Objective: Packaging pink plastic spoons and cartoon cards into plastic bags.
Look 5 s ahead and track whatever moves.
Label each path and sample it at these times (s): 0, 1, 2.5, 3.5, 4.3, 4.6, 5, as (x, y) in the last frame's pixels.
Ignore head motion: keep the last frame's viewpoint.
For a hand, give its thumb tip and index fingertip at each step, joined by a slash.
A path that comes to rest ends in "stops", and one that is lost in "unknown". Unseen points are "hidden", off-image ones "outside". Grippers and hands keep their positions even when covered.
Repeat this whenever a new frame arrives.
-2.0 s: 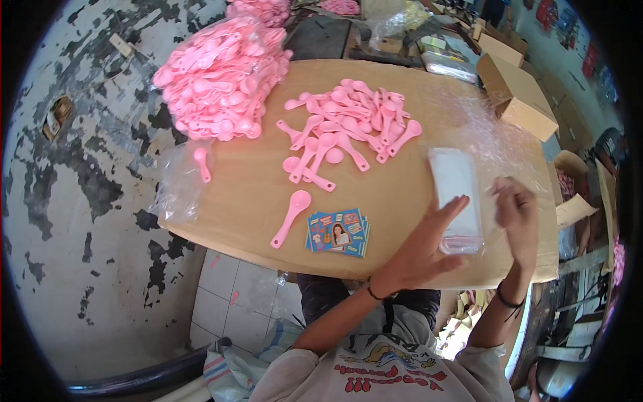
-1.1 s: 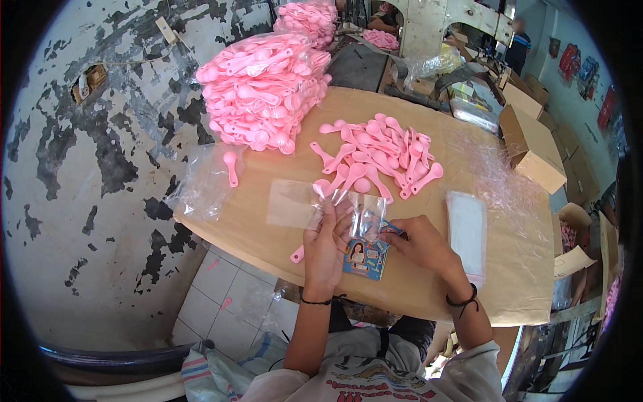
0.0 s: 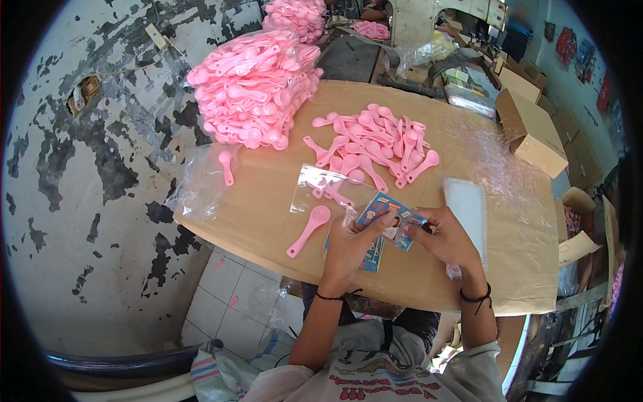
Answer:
clear plastic bag: (337, 196) (271, 226) (406, 202) (402, 259) (413, 240) (412, 237) (415, 241)
blue cartoon card with yellow back: (392, 220) (240, 234) hidden (403, 273) (424, 244) (422, 247) (426, 243)
pink plastic spoon: (309, 229) (304, 240) (404, 206) (407, 246) (414, 225) (406, 227) (414, 223)
left hand: (385, 216)/(383, 203) (269, 228)/(257, 202) (422, 220)/(405, 184) (405, 230)/(410, 222) (406, 193)/(417, 187) (405, 205)/(409, 198) (405, 209)/(412, 208)
right hand: (405, 228)/(402, 226) (310, 230)/(306, 224) (409, 170)/(409, 166) (421, 221)/(420, 212) (434, 222)/(428, 206) (425, 214)/(421, 202) (428, 221)/(421, 213)

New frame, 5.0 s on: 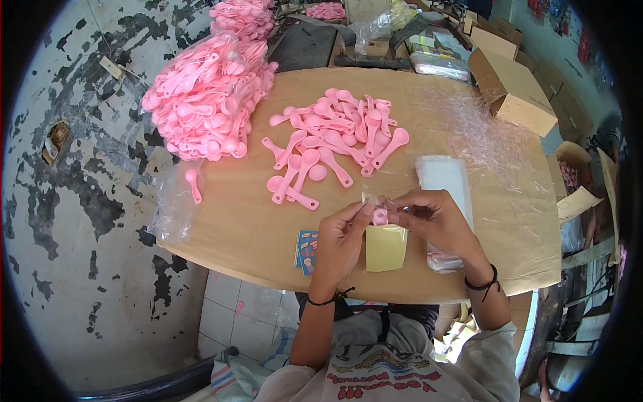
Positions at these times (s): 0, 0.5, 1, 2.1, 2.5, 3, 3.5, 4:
clear plastic bag: (385, 237) (393, 249) (399, 251) hidden hidden hidden hidden hidden
blue cartoon card with yellow back: (385, 248) (393, 256) (399, 259) hidden hidden hidden hidden hidden
pink plastic spoon: (380, 218) (389, 219) (396, 225) hidden hidden hidden hidden hidden
clear plastic bag: hidden hidden hidden (444, 206) (457, 207) (370, 225) (266, 221) (262, 229)
blue cartoon card with yellow back: (309, 251) (309, 251) (309, 251) (309, 251) (309, 251) (309, 251) (328, 250) (337, 216)
left hand: (368, 204)/(378, 199) (375, 216)/(383, 206) (376, 232)/(379, 227) (435, 249)/(447, 232) (437, 253)/(447, 237) (375, 228)/(379, 222) (280, 217)/(286, 198) (298, 217)/(299, 207)
right hand: (396, 213)/(388, 204) (419, 220)/(404, 208) (432, 229)/(416, 231) (464, 216)/(470, 208) (484, 201)/(480, 207) (395, 223)/(389, 223) (349, 236)/(355, 227) (358, 219)/(359, 216)

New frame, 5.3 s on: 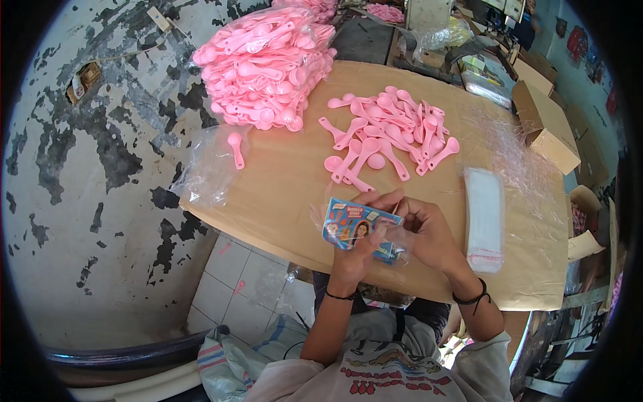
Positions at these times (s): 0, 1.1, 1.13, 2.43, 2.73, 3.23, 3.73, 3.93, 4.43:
clear plastic bag: (364, 231) (327, 204) (330, 203) (442, 188) (425, 209) (414, 210) (423, 231) (428, 232) (435, 225)
blue cartoon card with yellow back: (360, 226) (302, 207) (304, 207) hidden (427, 232) (412, 239) (422, 243) (426, 245) (436, 249)
pink plastic spoon: (395, 162) (395, 162) (393, 159) (442, 196) (433, 200) (427, 216) (427, 239) (433, 241) (446, 231)
left hand: (373, 228)/(372, 184) (346, 202)/(325, 170) (351, 202)/(329, 168) (440, 222)/(405, 165) (432, 213)/(431, 191) (409, 193)/(412, 179) (417, 210)/(419, 193) (424, 215)/(424, 198) (430, 205)/(431, 188)
right hand: (386, 228)/(389, 227) (395, 185)/(400, 167) (397, 181)/(401, 162) (442, 172)/(448, 175) (442, 159)/(435, 140) (440, 170)/(437, 154) (433, 204)/(437, 194) (440, 194)/(445, 187) (451, 197)/(456, 180)

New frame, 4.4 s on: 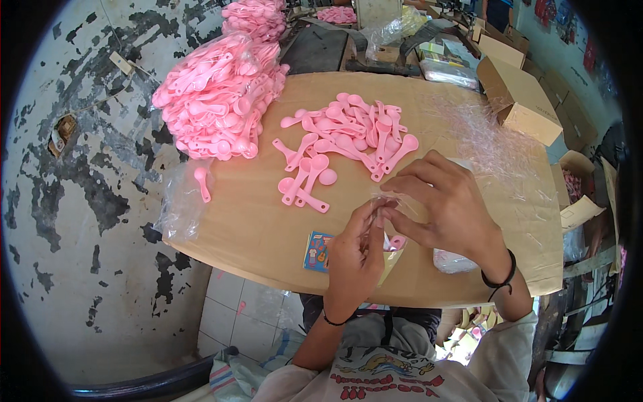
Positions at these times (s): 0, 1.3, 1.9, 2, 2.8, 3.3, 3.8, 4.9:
clear plastic bag: (388, 236) (390, 228) (399, 234) (398, 236) (397, 227) (447, 229) hidden hidden
blue cartoon card with yellow back: (390, 262) (390, 249) (398, 243) (397, 243) (395, 235) (444, 239) hidden hidden
pink plastic spoon: (397, 243) (401, 220) (408, 210) (406, 211) (407, 208) (470, 197) hidden hidden
clear plastic bag: hidden hidden hidden hidden hidden hidden (457, 213) (385, 150)
left hand: (379, 216)/(381, 198) (374, 191)/(390, 182) (386, 204)/(393, 191) (384, 203)/(394, 194) (375, 209)/(387, 210) (383, 206)/(383, 190) (395, 221)/(409, 196) (384, 141)/(399, 141)
right hand: (398, 206)/(399, 188) (404, 211)/(399, 203) (422, 209)/(411, 197) (425, 212)/(413, 202) (430, 212)/(420, 213) (465, 214)/(464, 197) (538, 258)/(537, 249) (405, 151)/(404, 147)

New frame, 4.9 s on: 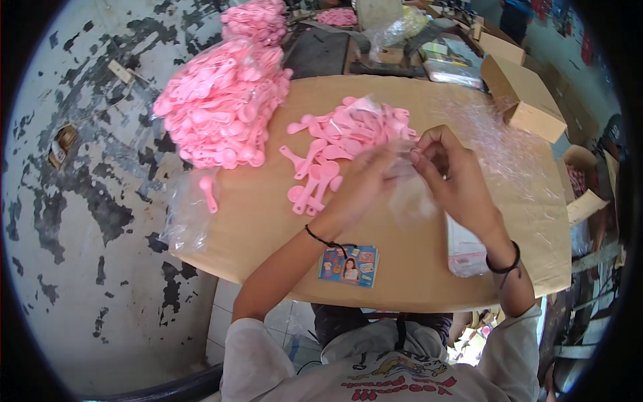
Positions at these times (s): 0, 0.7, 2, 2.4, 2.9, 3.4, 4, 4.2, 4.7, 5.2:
clear plastic bag: (397, 161) (308, 138) (346, 136) (279, 133) (316, 135) (331, 140) (323, 139) (330, 141) (328, 137) (416, 127)
blue cartoon card with yellow back: (348, 265) (392, 192) (371, 152) (264, 133) (294, 136) (309, 142) (303, 141) (310, 144) (303, 142) (399, 135)
pink plastic spoon: (309, 201) (309, 201) (309, 201) (309, 201) (321, 206) (330, 224) (414, 110) (397, 118) (417, 119) (415, 123)
left hand: (397, 152)/(409, 150) (355, 140)/(355, 133) (338, 133)/(357, 113) (284, 127)/(280, 104) (319, 137)/(309, 106) (339, 150)/(323, 117) (337, 146)/(319, 113) (343, 149)/(325, 117) (323, 134)/(311, 116) (349, 140)/(346, 116)
right hand: (417, 162)/(416, 157) (405, 192)/(404, 189) (381, 155)/(381, 158) (334, 197)/(342, 194) (347, 209)/(342, 195) (358, 217)/(349, 203) (410, 138)/(405, 131) (395, 138)/(391, 137) (431, 119)/(427, 119) (432, 107)/(436, 112)

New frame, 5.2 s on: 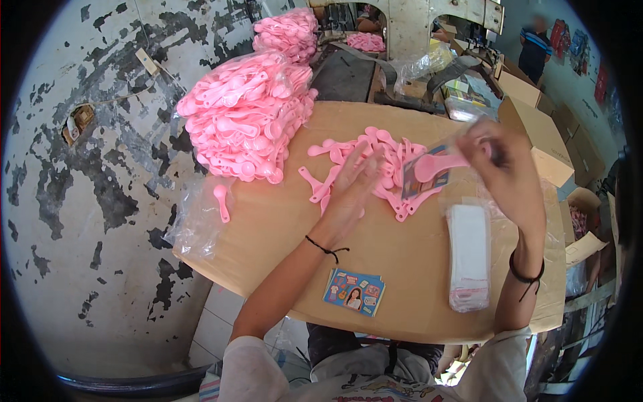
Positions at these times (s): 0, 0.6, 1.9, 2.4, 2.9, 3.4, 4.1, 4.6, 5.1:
clear plastic bag: (442, 166) (404, 221) (394, 214) (400, 211) (402, 214) (401, 218) (472, 362) hidden hidden
blue cartoon card with yellow back: (425, 172) (401, 238) (393, 227) (398, 224) (401, 224) (400, 224) (470, 367) hidden hidden
pink plastic spoon: (442, 163) (411, 206) (400, 201) (409, 196) (411, 192) (411, 193) (485, 340) hidden hidden
left hand: (375, 168)/(372, 143) (408, 208)/(421, 195) (383, 174)/(400, 173) (391, 178)/(405, 177) (390, 179)/(401, 178) (387, 192)/(396, 192) (402, 213)/(411, 197) (409, 229)/(419, 219) (447, 282)/(466, 255)
right hand: (459, 149)/(461, 154) (415, 172)/(410, 152) (483, 161)/(476, 164) (442, 180)/(437, 163) (419, 193)/(411, 184) (436, 196)/(426, 197) (478, 350)/(475, 337) (501, 358)/(499, 356) (486, 247)/(489, 252)

